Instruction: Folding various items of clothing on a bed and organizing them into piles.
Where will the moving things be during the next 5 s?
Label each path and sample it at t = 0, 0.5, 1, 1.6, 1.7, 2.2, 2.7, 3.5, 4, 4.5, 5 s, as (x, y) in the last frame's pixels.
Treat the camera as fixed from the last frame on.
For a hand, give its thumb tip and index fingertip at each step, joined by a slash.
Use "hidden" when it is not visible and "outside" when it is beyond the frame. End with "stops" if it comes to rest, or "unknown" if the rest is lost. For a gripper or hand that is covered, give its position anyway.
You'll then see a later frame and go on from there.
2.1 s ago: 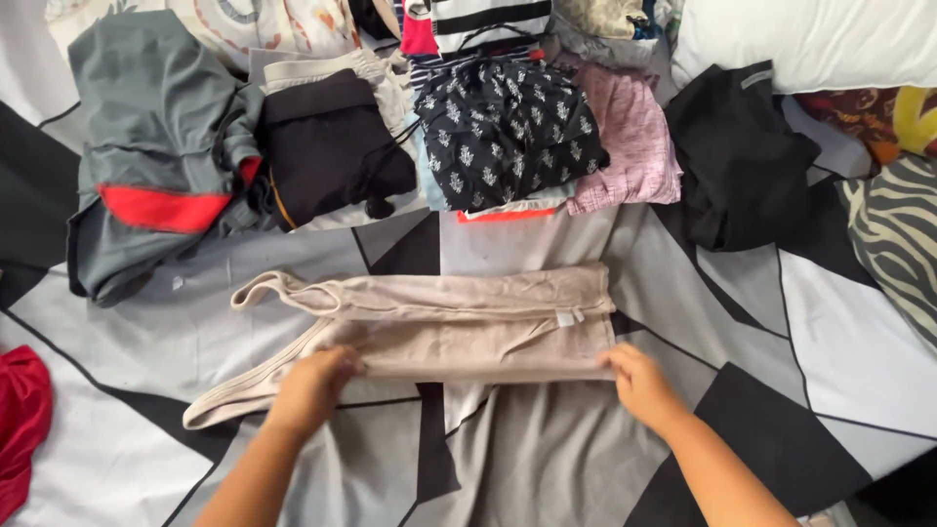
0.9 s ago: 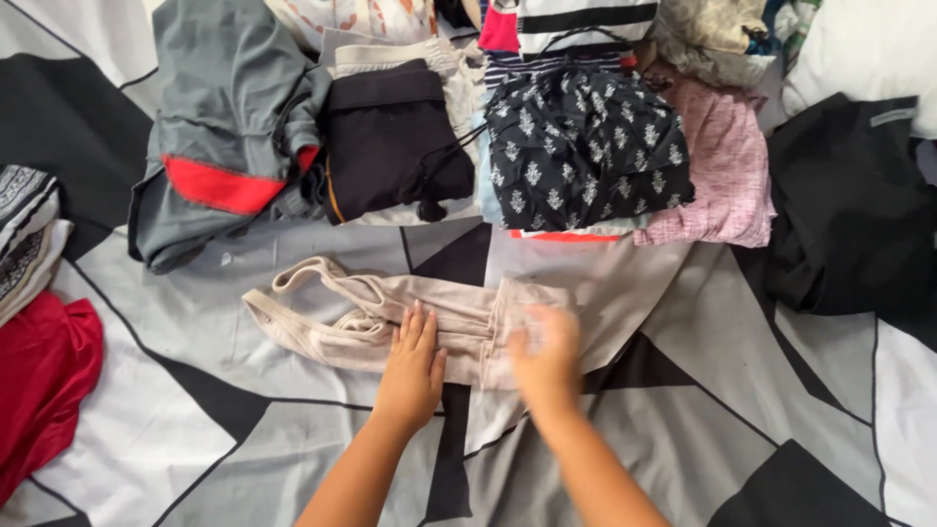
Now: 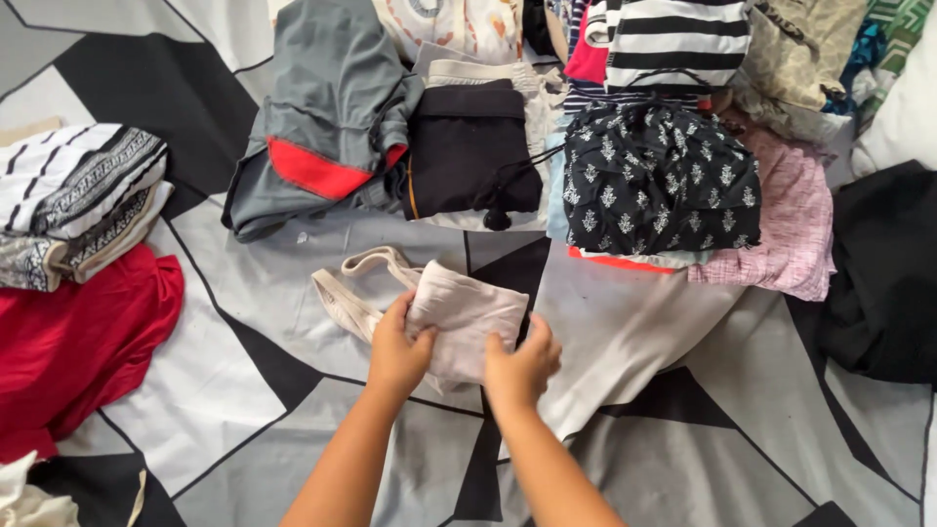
beige tank top: (451, 319) (483, 299) (522, 365) (511, 364) (510, 361) (507, 273) (485, 261) (450, 308) stops
white black-striped garment with patterned trim: (76, 198) (76, 198) (76, 198) (76, 198) (76, 198) (76, 198) (76, 198) (76, 198) (24, 175) (37, 399) outside
left hand: (428, 323)/(416, 291) (438, 286)/(479, 295) (494, 348)/(460, 331) (460, 349)/(450, 346) (465, 343)/(453, 347) (457, 261)/(466, 254) (445, 276)/(432, 259) (132, 311)/(62, 248) outside outside unknown
right hand: (479, 336)/(518, 313) (499, 357)/(487, 315) (552, 384)/(568, 369) (560, 355)/(563, 357) (552, 348)/(563, 356) (548, 262)/(559, 249) (520, 268)/(556, 253) (250, 409)/(228, 387) (239, 424)/(218, 401) outside unknown

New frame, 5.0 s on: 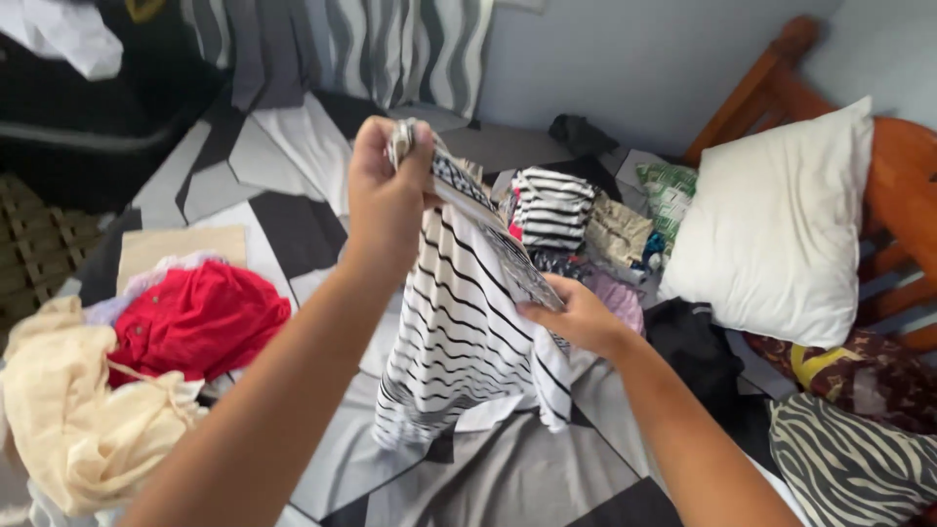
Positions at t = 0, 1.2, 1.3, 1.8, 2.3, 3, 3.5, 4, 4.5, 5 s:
white black-striped garment with patterned trim: (466, 315) (582, 276) (558, 298) (583, 253) (595, 284) (528, 319) (514, 321) (558, 269) (646, 301) (744, 355)
left hand: (420, 131)/(412, 149) (598, 153)/(617, 107) (636, 179)/(678, 116) (510, 331)/(535, 291) (466, 283)/(476, 231) (453, 249)/(456, 226) (398, 300)/(386, 276) (362, 195)/(352, 176) (450, 203)/(458, 229) (569, 368)/(602, 309)
right hand: (522, 308)/(521, 290) (699, 168)/(741, 144) (654, 192)/(674, 160) (709, 81)/(721, 40) (894, 179)/outside (744, 337)/(735, 313) (693, 342)/(691, 299) (797, 203)/(839, 227) (851, 149)/(881, 169) outside

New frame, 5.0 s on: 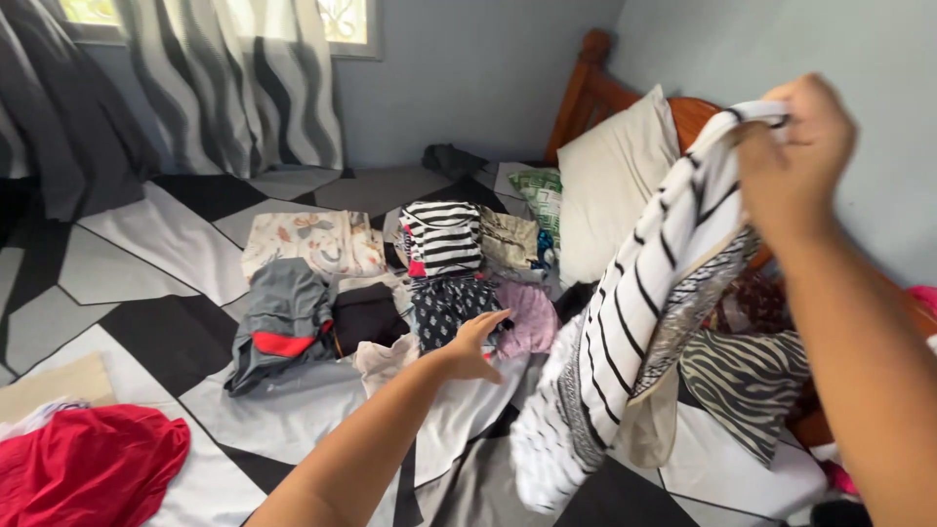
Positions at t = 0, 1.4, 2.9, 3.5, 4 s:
white black-striped garment with patterned trim: (630, 322) (594, 312) (390, 294) (402, 462) (397, 433)
left hand: (498, 380)/(510, 313) (423, 258)/(426, 266) (159, 295)/(173, 288) outside (264, 462)/(247, 471)
right hand: (757, 129)/(761, 134) (750, 148)/(784, 137) (590, 264)/(579, 258) (570, 526)/(548, 520) (538, 423)/(523, 400)

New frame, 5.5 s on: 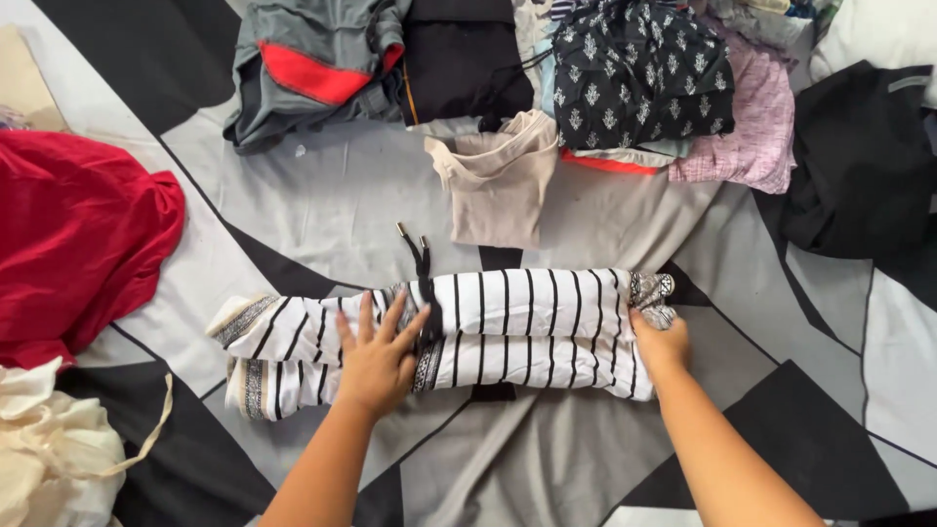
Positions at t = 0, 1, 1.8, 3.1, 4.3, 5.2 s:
white black-striped garment with patterned trim: (454, 337) (415, 334) (323, 337) (425, 324) (389, 166) (407, 177)
left hand: (407, 353)/(420, 307) (391, 353)/(365, 311) (270, 340)/(246, 320) (391, 331)/(336, 312) (358, 155)/(313, 150) (369, 176)/(368, 126)
right hand: (635, 314)/(671, 323) (536, 331)/(558, 318) (365, 326)/(403, 311) (435, 328)/(475, 295) (428, 164)/(445, 143) (378, 172)/(388, 119)

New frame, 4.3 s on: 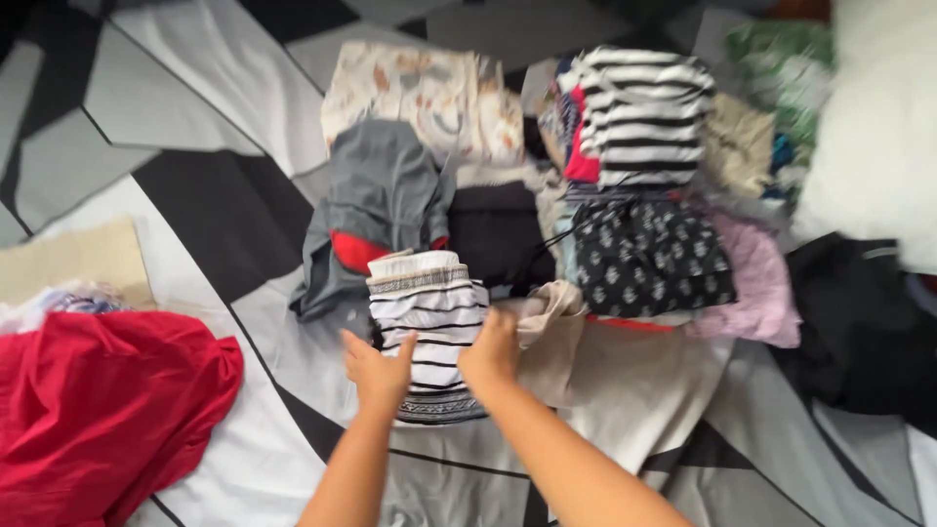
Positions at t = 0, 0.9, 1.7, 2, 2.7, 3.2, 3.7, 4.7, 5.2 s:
white black-striped garment with patterned trim: (429, 337) (439, 338) outside stops
red button-up shirt: (105, 410) (105, 410) outside outside hidden hidden hidden hidden hidden
left hand: (402, 330)/(361, 324) (408, 343)/(410, 299) (96, 331)/(103, 337) unknown
right hand: (465, 336)/(479, 313) (416, 338)/(427, 291) (415, 445)/(425, 365) outside/(397, 334) unknown

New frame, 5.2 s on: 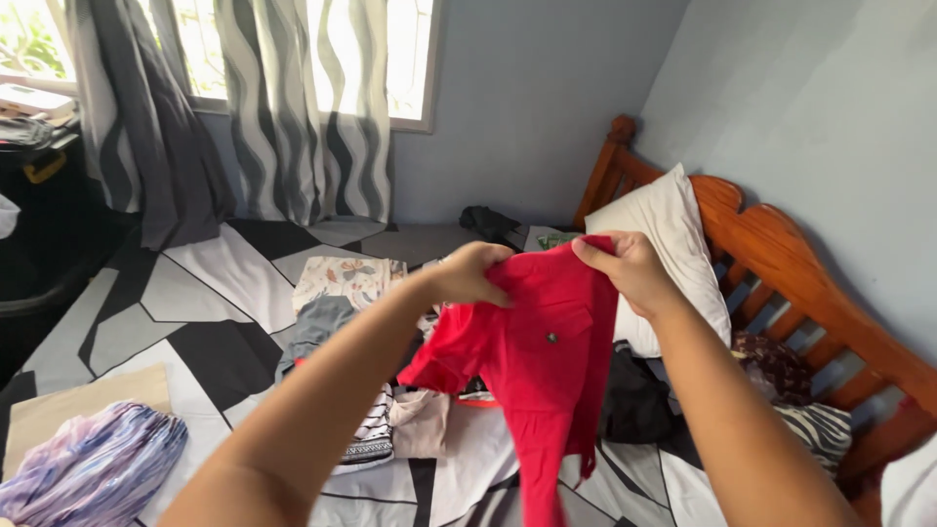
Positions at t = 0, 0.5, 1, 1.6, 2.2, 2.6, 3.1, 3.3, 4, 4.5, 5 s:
red button-up shirt: (534, 344) (475, 340) (437, 333) (447, 303) (449, 314) (465, 320) (504, 310) (497, 306) (502, 280) (549, 295) (525, 283)
left hand: (506, 304)/(518, 275) (365, 204)/(382, 198) (349, 254)/(364, 250) (380, 244)/(388, 238) (395, 295)/(336, 250) (362, 235)/(340, 235) (388, 243)/(373, 246) (416, 235)/(432, 236) (413, 201)/(436, 185) (451, 207)/(474, 217) (445, 174)/(485, 159)
right hand: (580, 244)/(571, 249) (674, 274)/(681, 269) (652, 275)/(646, 266) (440, 319)/(489, 294) (552, 239)/(545, 224) (577, 240)/(585, 242) (592, 240)/(608, 228) (572, 254)/(568, 254) (564, 227)/(564, 178) (573, 208)/(587, 168) (528, 251)/(576, 209)

